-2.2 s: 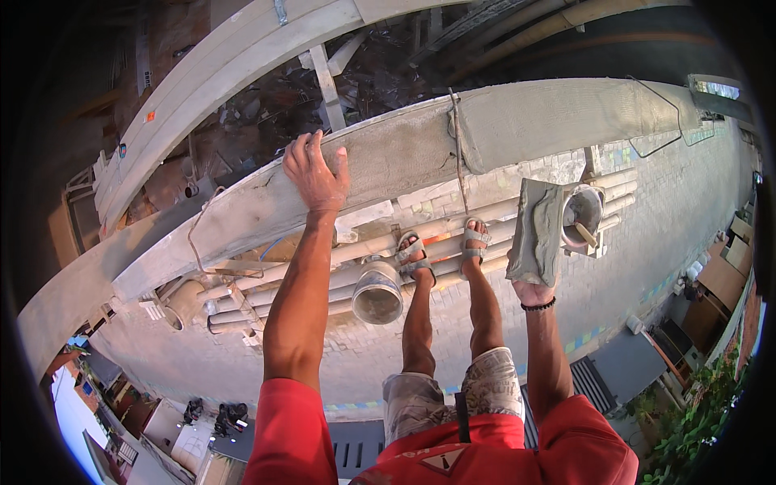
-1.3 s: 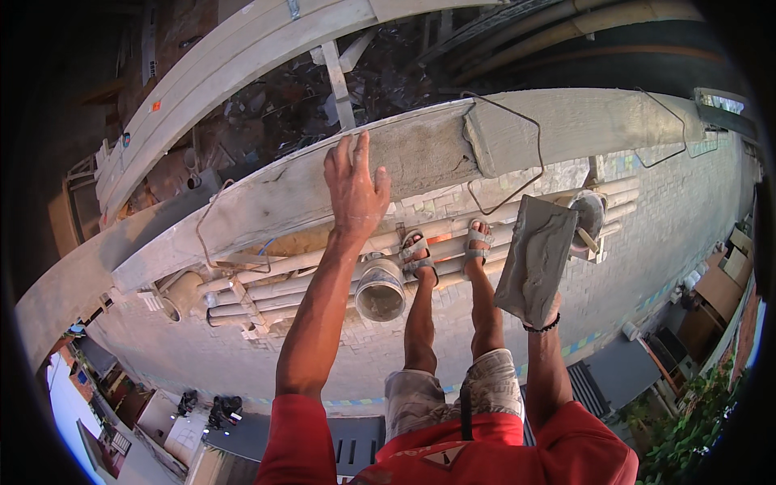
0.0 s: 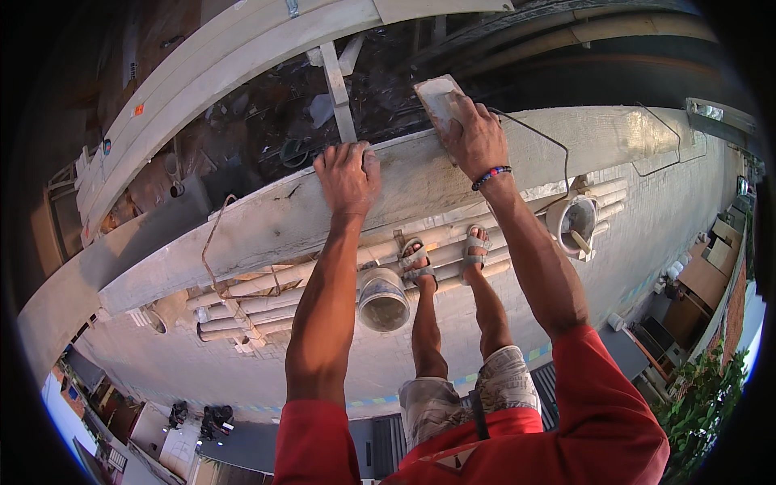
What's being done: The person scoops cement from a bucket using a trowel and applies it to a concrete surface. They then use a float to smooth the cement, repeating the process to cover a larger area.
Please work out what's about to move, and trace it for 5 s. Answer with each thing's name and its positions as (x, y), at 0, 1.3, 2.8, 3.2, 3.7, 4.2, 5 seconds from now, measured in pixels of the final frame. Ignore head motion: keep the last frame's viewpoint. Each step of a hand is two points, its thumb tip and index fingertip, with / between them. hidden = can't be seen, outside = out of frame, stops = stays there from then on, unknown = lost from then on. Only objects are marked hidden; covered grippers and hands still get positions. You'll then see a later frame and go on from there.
rectangular plastering float: (445, 109) (415, 159) (489, 168) (489, 154) (425, 202) (509, 209) (492, 192)
left hand: (368, 156)/(365, 145) (349, 161)/(339, 139) (327, 168)/(312, 149) (324, 171)/(312, 153) (318, 170)/(313, 154) (325, 163)/(318, 158) (316, 170)/(310, 162)
right hand: (448, 121)/(455, 96) (431, 181)/(448, 154) (485, 189)/(506, 173) (490, 177)/(508, 158) (442, 211)/(439, 189) (538, 226)/(512, 215) (479, 214)/(502, 200)

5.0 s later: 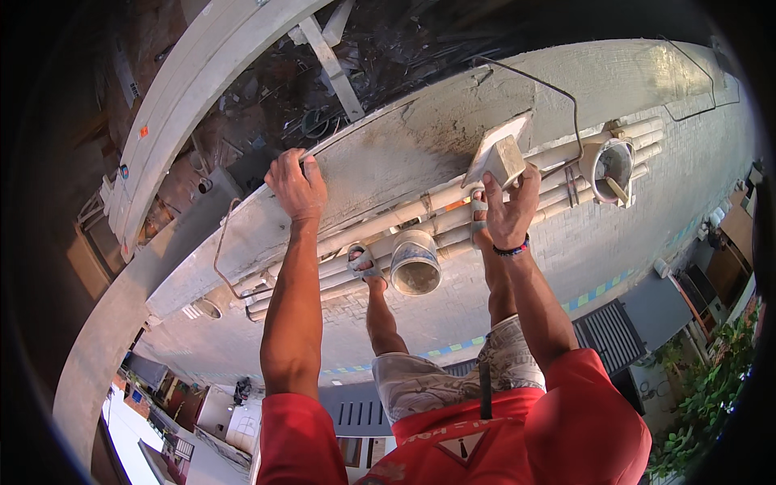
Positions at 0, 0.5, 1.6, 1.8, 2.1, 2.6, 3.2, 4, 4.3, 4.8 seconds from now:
rectangular plastering float: (498, 152) (474, 148) (468, 218) (502, 157) (519, 129) (437, 178) (524, 121) (374, 172) (478, 139) (444, 89)
left hand: (310, 157)/(303, 150) (311, 152)/(303, 147) (318, 152)/(307, 148) (318, 152)/(307, 148) (320, 153)/(309, 149) (316, 155)/(306, 151) (317, 155)/(308, 150) (314, 157)/(309, 148) (315, 158)/(314, 147) (321, 159)/(319, 149)
right hand: (487, 178)/(511, 160) (473, 182)/(497, 164) (467, 241)/(492, 224) (493, 179)/(521, 171) (514, 143)/(534, 142) (442, 213)/(465, 190) (521, 136)/(546, 130) (404, 193)/(416, 156) (489, 167)/(511, 133) (460, 105)/(467, 73)

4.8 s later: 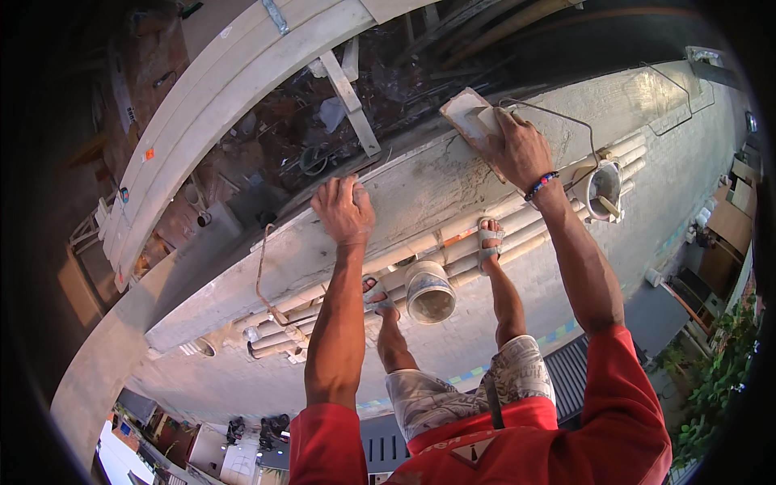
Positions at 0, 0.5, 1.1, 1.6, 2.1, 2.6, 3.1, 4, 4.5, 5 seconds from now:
rectangular plastering float: (477, 125) (477, 78) (514, 135) (499, 156) (530, 168) (444, 198) (410, 208) (587, 158) (552, 133) (546, 113)
bent rebar clamp: (588, 126) (588, 126) (588, 126) (588, 126) (588, 126) (588, 126) (588, 126) (574, 125) (511, 173) (507, 160)
left hand: (359, 187)/(356, 177) (361, 188)/(357, 176) (362, 187)/(358, 176) (352, 190)/(352, 175) (348, 183)/(348, 169) (341, 179)/(342, 166) (340, 180)/(339, 164) (553, 191)/(550, 158) (524, 192)/(515, 189) (383, 161)/(360, 153)
right hand: (490, 139)/(495, 110) (475, 62)/(472, 57) (532, 146)/(538, 122) (510, 178)/(520, 155) (534, 184)/(548, 166) (471, 214)/(480, 187) (445, 220)/(449, 188) (587, 173)/(602, 163) (547, 157)/(568, 136) (549, 130)/(565, 115)

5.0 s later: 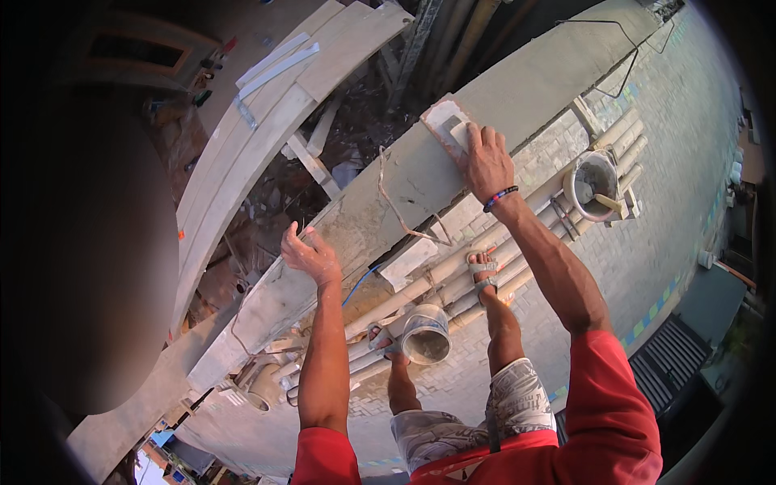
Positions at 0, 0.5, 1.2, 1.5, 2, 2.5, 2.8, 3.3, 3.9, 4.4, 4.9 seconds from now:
rectangular plastering float: (452, 133) (440, 149) (502, 104) (483, 102) (589, 79) (523, 75) (505, 77) (498, 18) (499, 105) (550, 117) (512, 128)
left hand: (311, 227)/(296, 224) (314, 224)/(300, 220) (315, 226)/(303, 223) (315, 227)/(303, 225) (317, 226)/(305, 223) (319, 227)/(309, 225) (318, 230)/(316, 233) (319, 231)/(316, 235) (319, 228)/(316, 232) (318, 229)/(314, 234) (315, 231)/(310, 236)
right hand: (463, 150)/(475, 127) (451, 176)/(466, 146) (509, 121)/(525, 99) (493, 130)/(509, 106) (585, 85)/(599, 73) (549, 79)/(532, 51) (516, 76)/(508, 54) (506, 12)/(502, 4) (514, 106)/(511, 87) (564, 117)/(558, 104) (538, 144)/(545, 122)

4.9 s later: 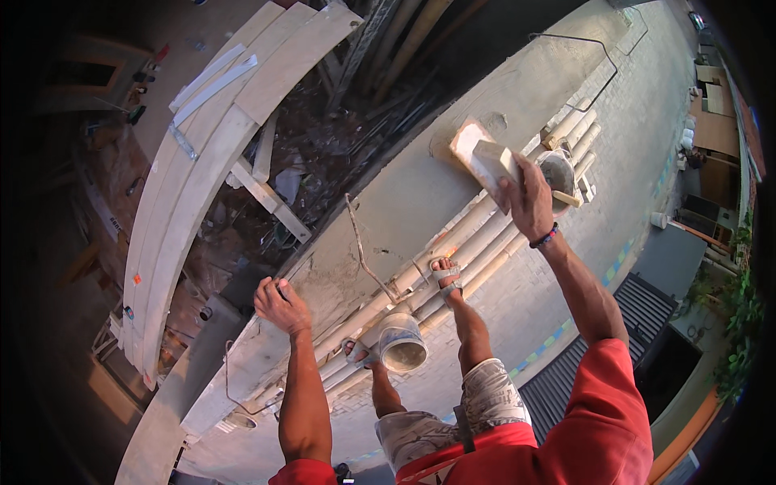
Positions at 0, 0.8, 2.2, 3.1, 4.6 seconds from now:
rectangular plastering float: (484, 159) (540, 99) (491, 172) (413, 135) (383, 398)
left hand: (284, 279)/(277, 280) (284, 277)/(277, 279) (290, 278)/(285, 277) (299, 272)/(291, 269) (382, 409)/(380, 386)
right hand: (511, 176)/(519, 151) (551, 109)/(557, 93) (505, 168)/(506, 147) (426, 105)/(415, 111) (405, 343)/(411, 334)

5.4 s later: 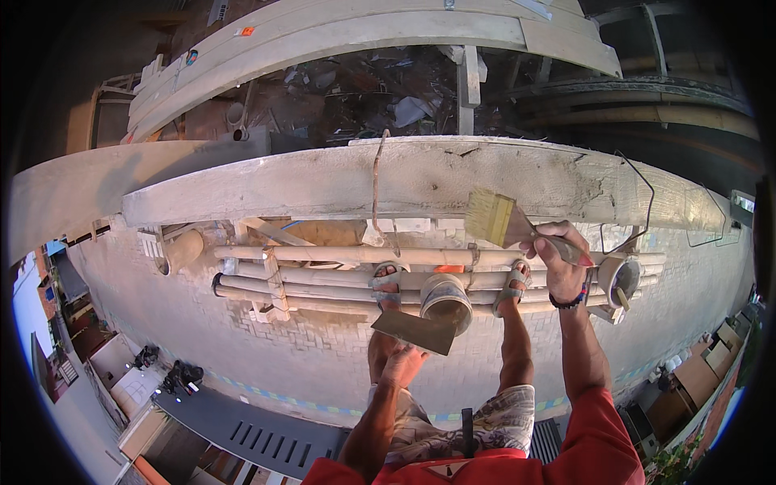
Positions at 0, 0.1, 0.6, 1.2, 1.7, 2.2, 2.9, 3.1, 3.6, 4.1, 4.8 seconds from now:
rectangular plastering float: (415, 331) (415, 334) (398, 340) (400, 332) (384, 339) (372, 347) (378, 337) (399, 349) (407, 355) (343, 363) (373, 394)
paintbrush with yellow bristles: (515, 226) (459, 193) (567, 189) (534, 172) (596, 192) (513, 182) (549, 294) (456, 322) hidden hidden hidden
left hand: (411, 347)/(415, 332) (411, 350)/(415, 333) (399, 355)/(398, 330) (396, 349)/(399, 322) (382, 358)/(388, 332) (370, 366)/(377, 341) (375, 358)/(379, 339) (394, 367)/(398, 344) (397, 373)/(397, 345) (340, 387)/(337, 360) (370, 414)/(369, 391)
right hand: (535, 243)/(535, 235) (490, 197)/(489, 192) (561, 207)/(564, 198) (510, 193)/(510, 181) (576, 209)/(578, 198) (489, 192)/(489, 187) (555, 296)/(554, 294) (458, 328)/(459, 327) (468, 307)/(471, 307) (500, 305)/(497, 291) (458, 291)/(449, 279)

